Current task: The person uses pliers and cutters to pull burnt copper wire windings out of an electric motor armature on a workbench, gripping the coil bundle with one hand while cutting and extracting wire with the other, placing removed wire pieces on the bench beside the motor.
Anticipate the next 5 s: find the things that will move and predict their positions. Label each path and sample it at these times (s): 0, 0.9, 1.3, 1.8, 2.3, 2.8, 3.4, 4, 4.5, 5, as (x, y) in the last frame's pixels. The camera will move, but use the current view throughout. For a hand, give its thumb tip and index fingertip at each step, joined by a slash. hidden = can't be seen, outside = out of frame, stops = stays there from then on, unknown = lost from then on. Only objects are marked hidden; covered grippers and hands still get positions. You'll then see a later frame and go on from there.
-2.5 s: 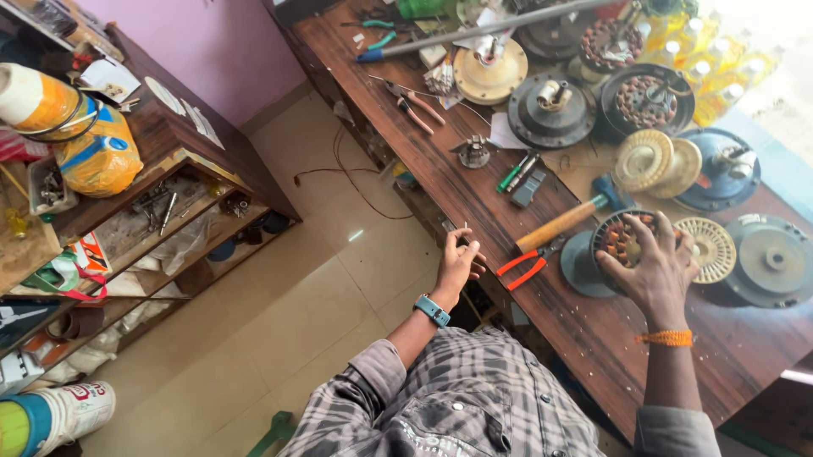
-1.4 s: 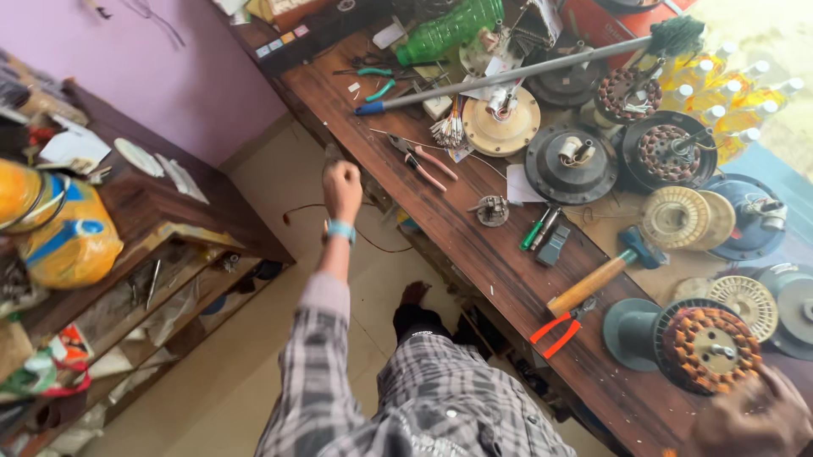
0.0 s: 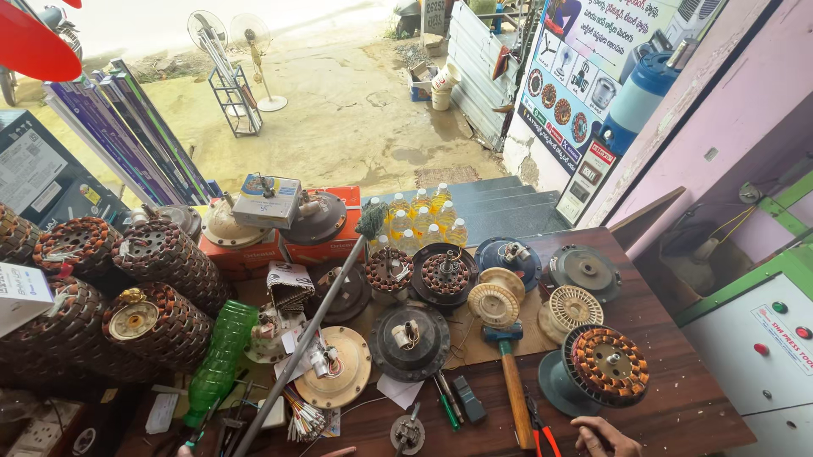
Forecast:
copper-wound motor stator: (607, 364) (607, 364) (607, 364) (593, 366) (582, 367) (595, 367) (600, 367) (594, 367) (604, 374) (602, 371)
teal-handled long-nose pliers: (193, 441) (704, 420) (673, 390) (678, 393) (672, 382) (673, 392) (683, 408) (648, 394) (671, 419) (647, 410)
left hand: (221, 414)/(207, 419) outside/(660, 439) (593, 398)/(585, 390) (565, 353)/(555, 346) (563, 336)/(546, 329) (603, 348)/(575, 333) (610, 348)/(581, 334) (603, 348)/(577, 333) (611, 353)/(585, 338) (612, 348)/(587, 334)
right hand: (578, 420)/(572, 416) (725, 428)/(699, 405) (684, 394)/(664, 374) (689, 400)/(667, 377) (693, 393)/(671, 375) (694, 404)/(670, 382) (691, 391)/(661, 411) (660, 403)/(645, 380) (676, 439)/(672, 444) (648, 422)/(642, 420)

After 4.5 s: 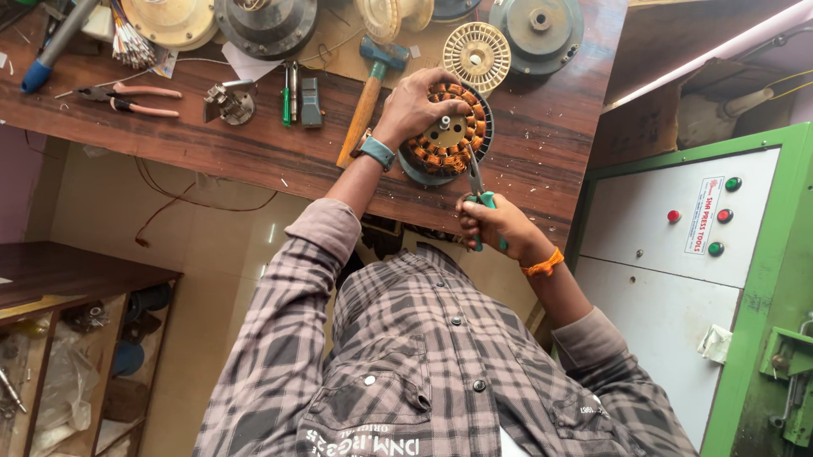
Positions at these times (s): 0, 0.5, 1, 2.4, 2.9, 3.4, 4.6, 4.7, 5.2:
copper-wound motor stator: (447, 128) (445, 124) (447, 125) (436, 125) (433, 126) (430, 123) (439, 127) stops
teal-handled long-nose pliers: (480, 194) (472, 183) (510, 209) (487, 189) (480, 175) (473, 167) (493, 198) (506, 210) (499, 194)
copper coil piece: hidden hidden (501, 181) (488, 165) stops
copper coil piece: hidden hidden hidden hidden hidden hidden (496, 149) (508, 167) (491, 159)
left hand: (465, 109)/(455, 84) (467, 102)/(457, 80) (460, 92)/(450, 75) (466, 138)/(469, 126) (457, 134)/(460, 126) (452, 128)/(456, 120) (446, 138)/(463, 128) (448, 140)/(464, 128) (460, 151)/(465, 118)
right hand: (466, 207)/(462, 211) (463, 190)/(458, 186) (493, 218)/(494, 216) (494, 198)/(494, 174) (487, 185)/(486, 168) (478, 184)/(478, 161) (477, 207)/(476, 204) (489, 215)/(491, 216) (498, 193)/(507, 181)

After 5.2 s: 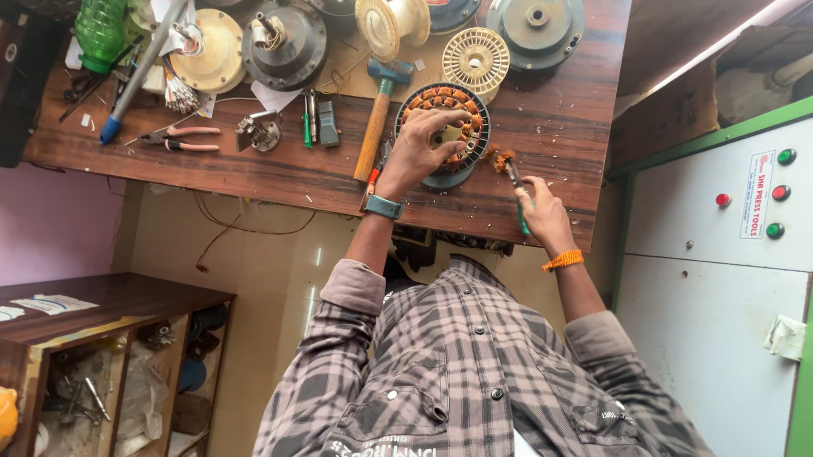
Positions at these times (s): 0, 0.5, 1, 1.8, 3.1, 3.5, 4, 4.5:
copper-wound motor stator: (442, 128) (443, 126) (449, 131) (463, 133) (456, 133) (455, 138) stops
teal-handled long-nose pliers: (518, 189) (480, 194) (472, 194) (482, 195) (520, 202) (517, 199) (469, 212) (461, 210)
copper coil piece: hidden hidden hidden (484, 164) (514, 173) (497, 164) stops
left hand: (466, 147)/(467, 116) (464, 128)/(461, 122) (467, 134)/(468, 127) (477, 136)/(479, 130) (476, 129)/(473, 125) (474, 128)/(470, 124) (471, 128)/(465, 125) (473, 130)/(466, 129)
right hand: (516, 189)/(527, 176) (486, 203)/(487, 178) (473, 201)/(480, 183) (479, 204)/(491, 189) (504, 202)/(517, 213) (521, 206)/(531, 191) (468, 218)/(478, 194) (462, 217)/(472, 196)

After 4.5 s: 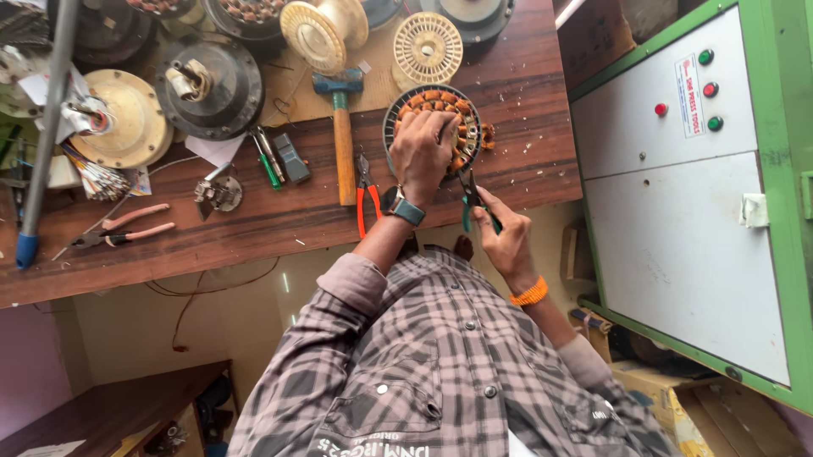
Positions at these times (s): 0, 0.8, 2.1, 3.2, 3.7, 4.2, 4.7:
teal-handled long-nose pliers: (473, 199) (472, 211) (469, 193) (469, 243) (512, 173) (503, 166) (476, 201)
copper coil piece: hidden (459, 166) (457, 154) (445, 244) (502, 150) (489, 143) (489, 143)
small white insulation piece: hidden hidden hidden hidden (420, 205) (410, 205) (398, 205)
left hand: (458, 117)/(450, 118) (457, 120)/(450, 118) (460, 103)/(451, 103) (463, 220)/(468, 224) (424, 196)/(431, 197) (395, 184)/(383, 174) (390, 113)/(390, 115)
right hand: (476, 206)/(478, 182) (477, 205)/(451, 220) (456, 193)/(456, 206) (482, 249)/(480, 239) (495, 174)/(505, 181) (511, 162)/(507, 149) (482, 208)/(483, 187)

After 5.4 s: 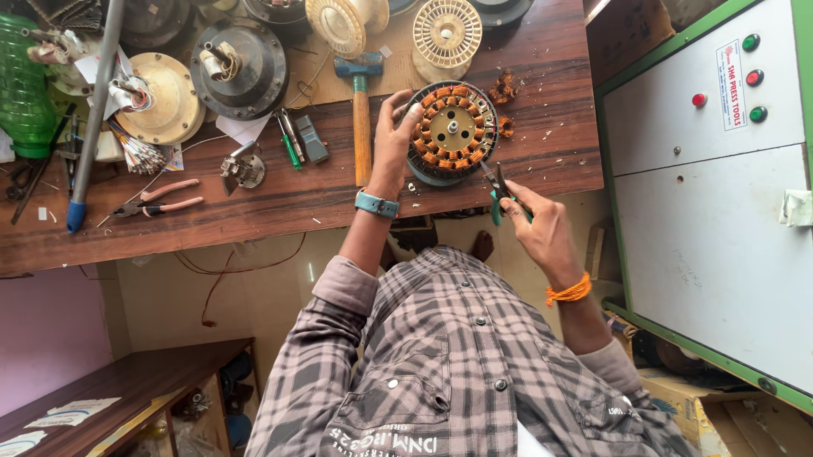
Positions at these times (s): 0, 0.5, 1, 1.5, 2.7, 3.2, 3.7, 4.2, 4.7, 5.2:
teal-handled long-nose pliers: (500, 192) (493, 179) (487, 176) (474, 185) (508, 224) (513, 239) (523, 183) (526, 113) (497, 189) (522, 137)
copper coil piece: hidden hidden (480, 148) (467, 152) (490, 213) (502, 219) (517, 154) (512, 79) (507, 83) hidden
left hand: (418, 105)/(409, 89) (444, 120)/(423, 84) (446, 115)/(425, 86) (441, 116)/(419, 90) (499, 210)/(502, 204) (515, 199)/(523, 203) (472, 203)/(487, 197) (416, 238)/(404, 226) (396, 104)/(396, 96) (395, 110)/(392, 101)
right hand: (504, 197)/(507, 177) (494, 184)/(495, 161) (485, 193)/(476, 172) (467, 187)/(474, 184) (518, 231)/(514, 211) (518, 248)/(516, 228) (513, 191)/(514, 195) (514, 107)/(527, 98) (508, 196)/(508, 176) (534, 120)/(526, 133)

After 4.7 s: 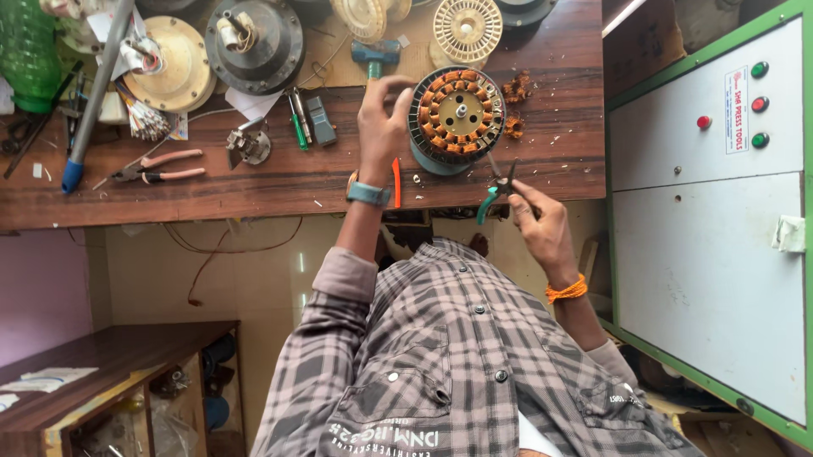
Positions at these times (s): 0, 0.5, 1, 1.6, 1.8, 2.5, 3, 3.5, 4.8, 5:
teal-handled long-nose pliers: (500, 188) (529, 140) (520, 180) (503, 182) (508, 181) (504, 171) (496, 185) (477, 163) (519, 228) (539, 215)
copper coil piece: hidden hidden hidden hidden hidden (481, 143) (486, 145) (474, 138) (515, 201) (545, 184)
left hand: (409, 93)/(409, 86) (407, 100)/(405, 91) (428, 110)/(404, 93) (428, 93)/(408, 71) (440, 92)/(417, 70) (455, 100)/(440, 73) (457, 100)/(439, 75) (448, 96)/(427, 78) (505, 188)/(513, 185) (498, 191)/(504, 180)
right hand: (511, 195)/(512, 177) (542, 125)/(533, 136) (531, 189)/(523, 175) (503, 192)/(509, 166) (512, 189)/(513, 163) (501, 175)/(502, 152) (500, 187)/(476, 186) (476, 169)/(485, 161) (506, 237)/(497, 236) (530, 225)/(514, 225)

